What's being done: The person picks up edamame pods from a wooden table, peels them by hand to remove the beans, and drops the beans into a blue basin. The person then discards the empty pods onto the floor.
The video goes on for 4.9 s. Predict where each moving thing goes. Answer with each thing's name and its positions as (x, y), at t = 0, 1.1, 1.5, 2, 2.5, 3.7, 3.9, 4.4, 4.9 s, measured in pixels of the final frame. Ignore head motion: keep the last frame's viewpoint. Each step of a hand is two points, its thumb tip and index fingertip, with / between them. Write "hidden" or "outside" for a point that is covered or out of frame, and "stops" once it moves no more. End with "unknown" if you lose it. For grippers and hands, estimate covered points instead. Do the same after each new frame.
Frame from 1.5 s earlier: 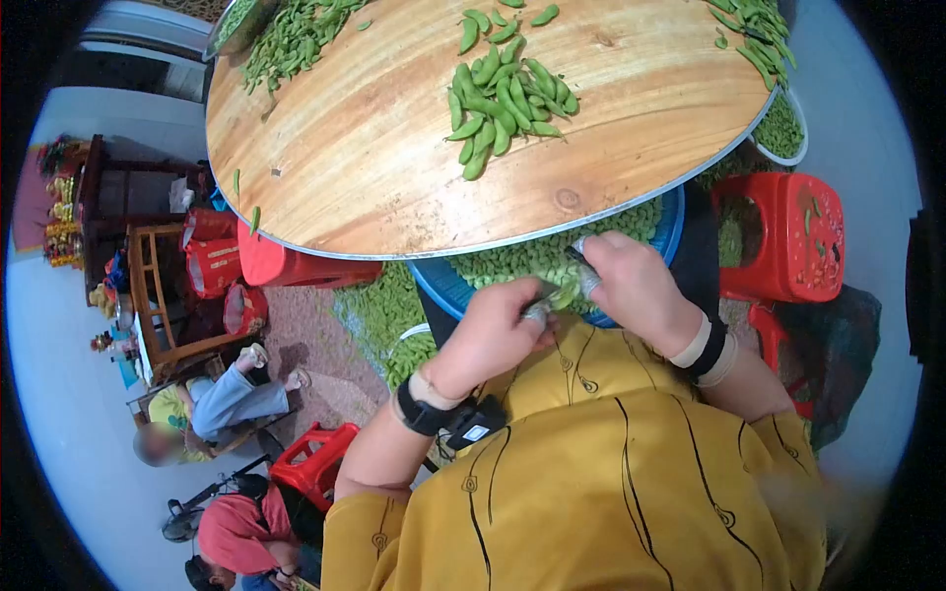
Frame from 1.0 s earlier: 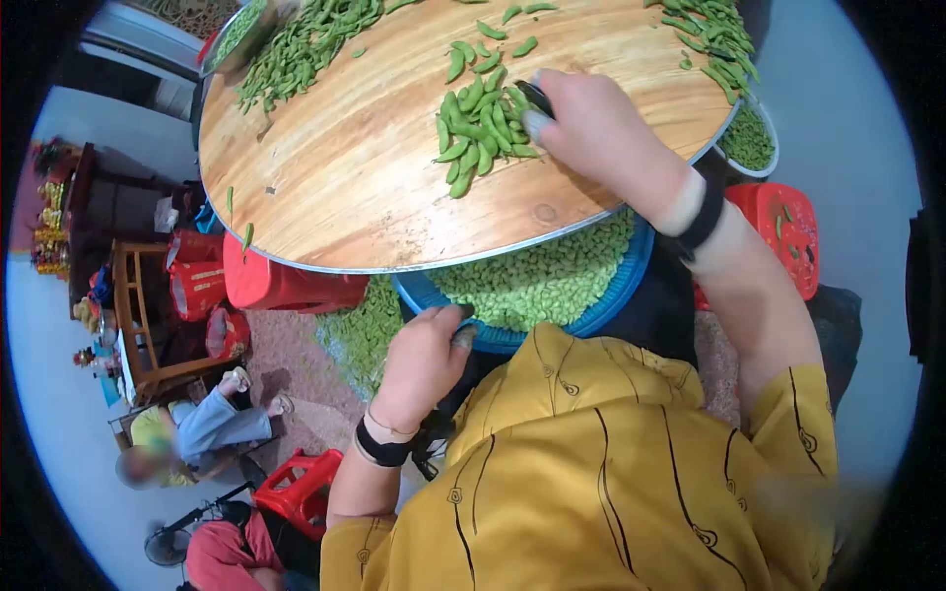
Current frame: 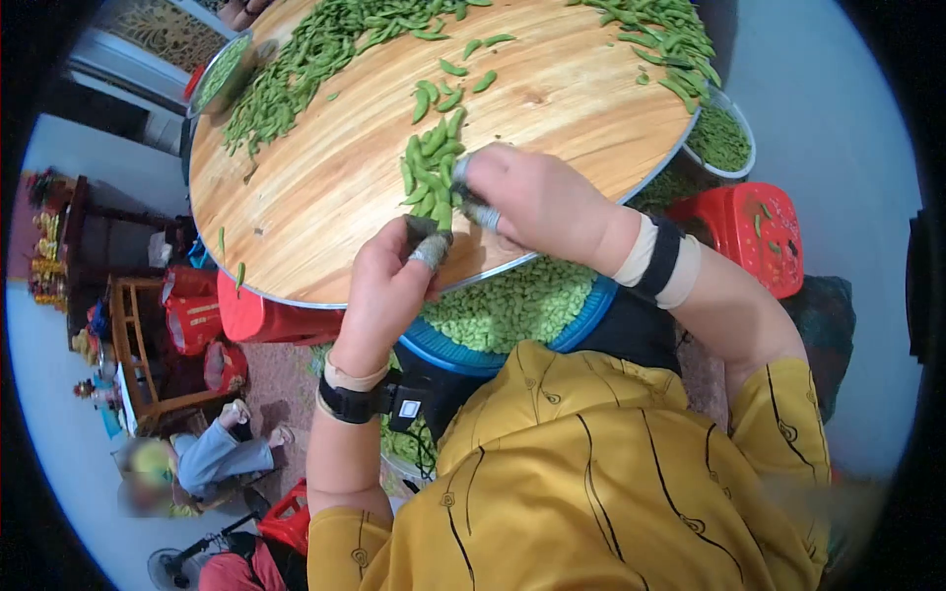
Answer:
small black cutter: (466, 189) (519, 286) (526, 304) (554, 298) (546, 291) (509, 269) (451, 240) (517, 310) (514, 293)
green edamame pod: (442, 216) (492, 292) (504, 310) (518, 304) (515, 315) (450, 345) hidden hidden hidden
green edamame pod: hidden (461, 232) (461, 232) (461, 232) (461, 232) (461, 232) (468, 256) (487, 321) (483, 291)
left hand: (430, 247)/(444, 238) (480, 314)/(483, 300) (497, 333)/(484, 319) (499, 336)/(516, 332) (503, 348)/(519, 344) (450, 362)/(442, 356) (400, 414)/(394, 398) (481, 353)/(469, 343) (475, 309)/(488, 295)
right hand: (476, 198)/(475, 183) (530, 310)/(488, 292) (532, 326)/(506, 316) (540, 315)/(539, 290) (540, 310)/(548, 294) (515, 282)/(511, 260) (477, 256)/(468, 238) (504, 335)/(499, 314) (510, 320)/(489, 288)

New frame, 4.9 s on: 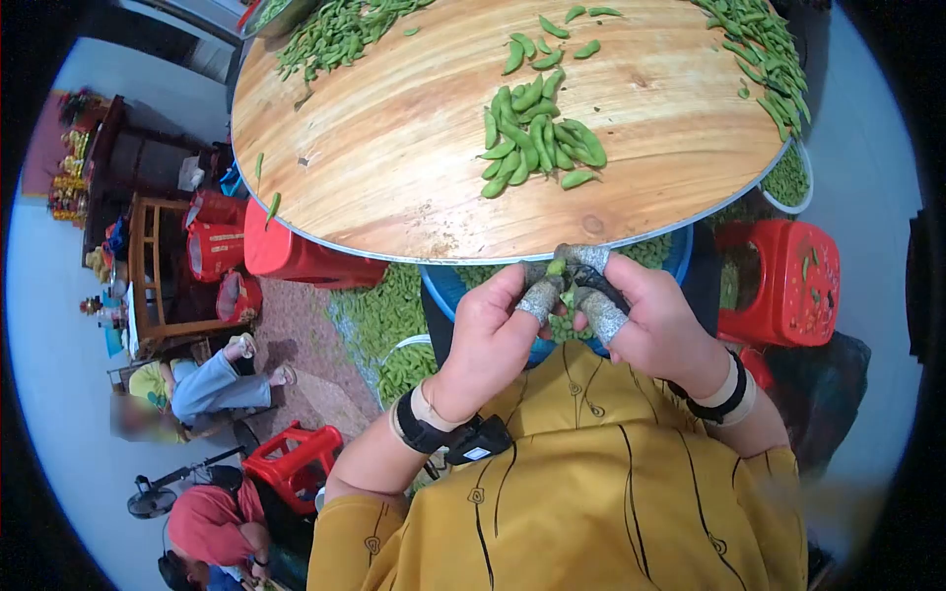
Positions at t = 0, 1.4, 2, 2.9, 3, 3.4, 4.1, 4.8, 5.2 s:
small black cutter: (597, 284) (605, 280) (605, 284) (594, 300) (599, 301) (606, 300) (609, 293) (580, 314) (574, 190)
green edamame pod: (559, 273) (569, 270) (578, 282) (546, 268) (550, 272) (571, 291) (566, 299) (480, 343) hidden
left hand: (549, 291)/(565, 279) (555, 290)/(560, 281) (566, 291)/(569, 297) (534, 284)/(540, 275) (538, 289)/(547, 281) (547, 307)/(556, 293) (548, 319)/(549, 320) (478, 353)/(466, 347) (486, 343)/(471, 335)
right hand: (588, 313)/(571, 273) (606, 306)/(574, 271) (605, 302)/(577, 287) (591, 314)/(570, 290) (596, 319)/(571, 294) (595, 315)/(579, 285) (599, 304)/(592, 302) (592, 331)/(594, 314) (592, 211)/(589, 193)

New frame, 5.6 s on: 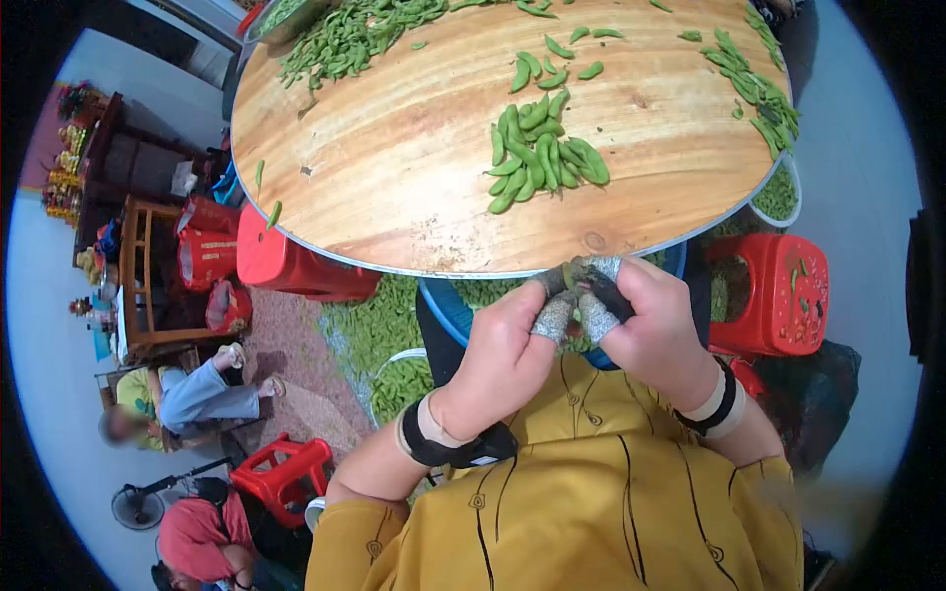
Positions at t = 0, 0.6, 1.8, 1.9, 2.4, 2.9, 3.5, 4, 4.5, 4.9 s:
small black cutter: (608, 291) (598, 306) (627, 299) (631, 295) (616, 208) (595, 239) (621, 252) (620, 270) (625, 278) (618, 289)
green edamame pod: (572, 275) (551, 287) (583, 302) (558, 329) hidden hidden hidden hidden hidden hidden
green edamame pod: hidden hidden hidden hidden hidden hidden (573, 207) (583, 266) (589, 269) (583, 291)
left hand: (555, 311)/(569, 282) (545, 311)/(558, 292) (571, 312)/(580, 325) (560, 321)/(565, 339) (479, 355)/(467, 340) (508, 179)/(520, 161) (528, 233)/(548, 197) (549, 309)/(568, 277) (550, 292)/(559, 270) (572, 318)/(565, 300)
right hand: (591, 304)/(592, 273) (584, 331)/(572, 286) (604, 319)/(602, 295) (612, 312)/(609, 290) (622, 226)/(626, 210) (610, 261)/(611, 239) (593, 279)/(596, 285) (609, 298)/(595, 283) (619, 299)/(588, 259) (614, 307)/(586, 291)

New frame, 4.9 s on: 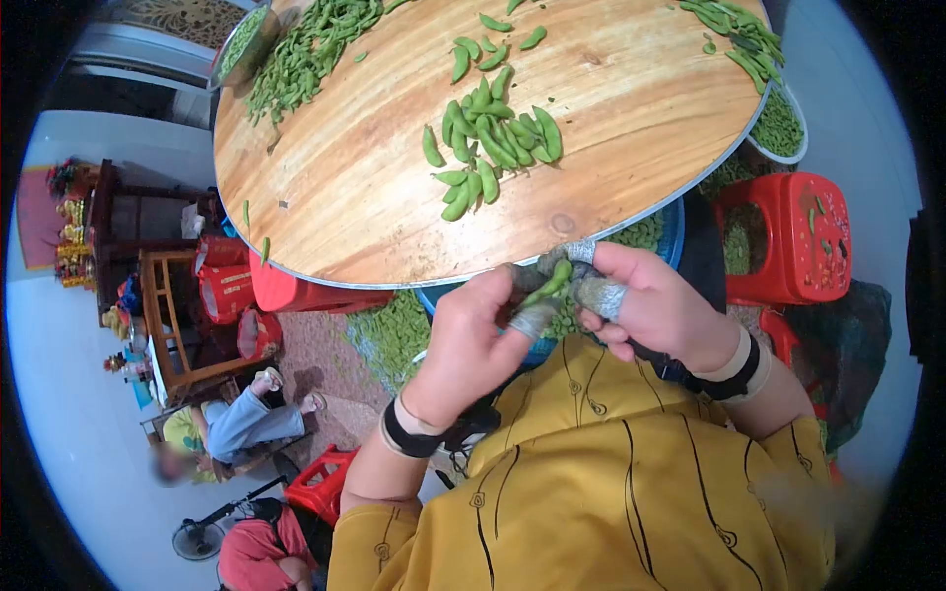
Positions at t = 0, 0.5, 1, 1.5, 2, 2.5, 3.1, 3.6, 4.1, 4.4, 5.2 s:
small black cutter: (588, 275) (558, 305) (550, 341) (576, 283) (582, 303) (597, 285) (617, 286) (610, 277) (596, 309) (580, 312) (554, 107)
green edamame pod: (551, 282) (529, 297) (519, 359) (547, 304) (567, 326) (561, 307) (582, 330) (571, 324) (569, 337) (467, 348) hidden
left hand: (544, 313)/(534, 294) (517, 318)/(529, 326) (519, 376)/(532, 367) (541, 315)/(549, 325) (558, 343)/(560, 340) (562, 342)/(567, 338) (560, 329)/(580, 327) (559, 330)/(563, 340) (563, 360)/(570, 366) (463, 376)/(473, 386) (529, 312)/(524, 299)
right hand: (587, 296)/(553, 282) (565, 321)/(539, 316) (532, 365)/(545, 351) (582, 297)/(577, 276) (582, 318)/(583, 297) (591, 311)/(580, 310) (600, 316)/(596, 314) (586, 299)/(582, 287) (578, 337)/(579, 337) (566, 337)/(564, 324) (548, 130)/(560, 117)

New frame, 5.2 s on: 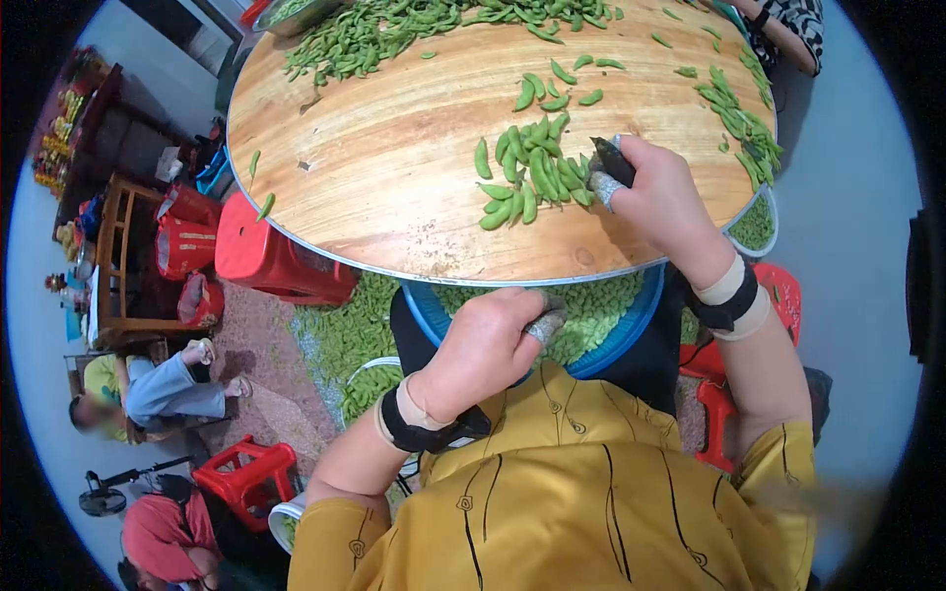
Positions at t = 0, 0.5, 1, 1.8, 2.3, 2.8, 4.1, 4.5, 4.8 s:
small black cutter: (613, 161) (600, 164) (627, 192) (618, 190) (617, 183) (610, 240) (602, 313) (581, 330) (587, 314)
green edamame pod: hidden hidden hidden hidden (531, 184) (568, 225) (569, 325) (556, 344) (550, 337)
left hand: (552, 322)/(548, 311) (569, 302)/(574, 291) (555, 250)/(565, 235) (533, 230)/(555, 199) (524, 202)/(520, 188) (554, 249)/(558, 244) (549, 329)/(553, 337) (551, 362)/(550, 367) (532, 337)/(547, 343)
right hand: (603, 177)/(614, 170) (598, 181)/(605, 167) (605, 213)/(608, 192) (595, 214)/(597, 196) (598, 199)/(598, 189) (618, 270)/(584, 237) (582, 338)/(572, 322) (570, 344)/(573, 326) (564, 340)/(557, 324)

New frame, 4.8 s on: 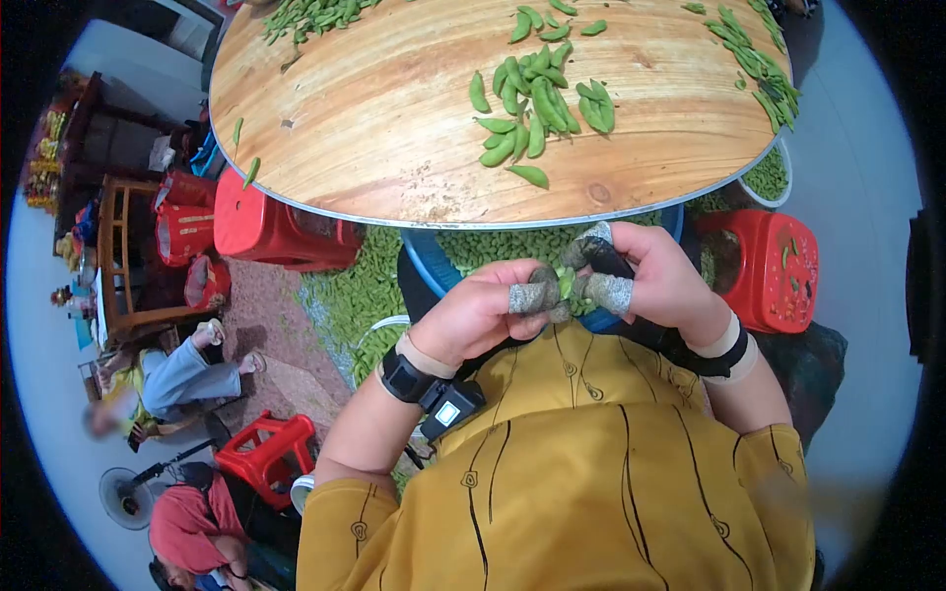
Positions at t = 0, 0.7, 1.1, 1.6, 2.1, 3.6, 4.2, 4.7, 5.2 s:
small black cutter: (608, 257) (601, 264) (538, 176) (619, 245) (618, 252) (609, 113) (643, 209) (639, 233) (637, 237)
green edamame pod: (566, 284) (555, 246) hidden hidden hidden hidden hidden hidden hidden
green edamame pod: (528, 174) (528, 174) (517, 170) (563, 262) (572, 244) hidden hidden hidden hidden
green edamame pod: (590, 114) (590, 114) (590, 114) (590, 114) (590, 114) (593, 119) (577, 180) (590, 215) (598, 236)
left hand: (546, 285)/(563, 291) (543, 262)/(544, 273) (415, 330)/(400, 320) (552, 289)/(549, 263) (565, 264)/(570, 257) (456, 326)/(440, 316) (579, 208)/(590, 188) (589, 235)/(599, 223) (582, 253)/(594, 246)
right hand: (583, 287)/(573, 269) (585, 284)/(590, 262) (556, 200)/(559, 183) (592, 274)/(584, 248) (624, 288)/(594, 268) (615, 136)/(621, 123) (613, 225)/(605, 199) (634, 256)/(610, 202) (639, 254)/(610, 239)

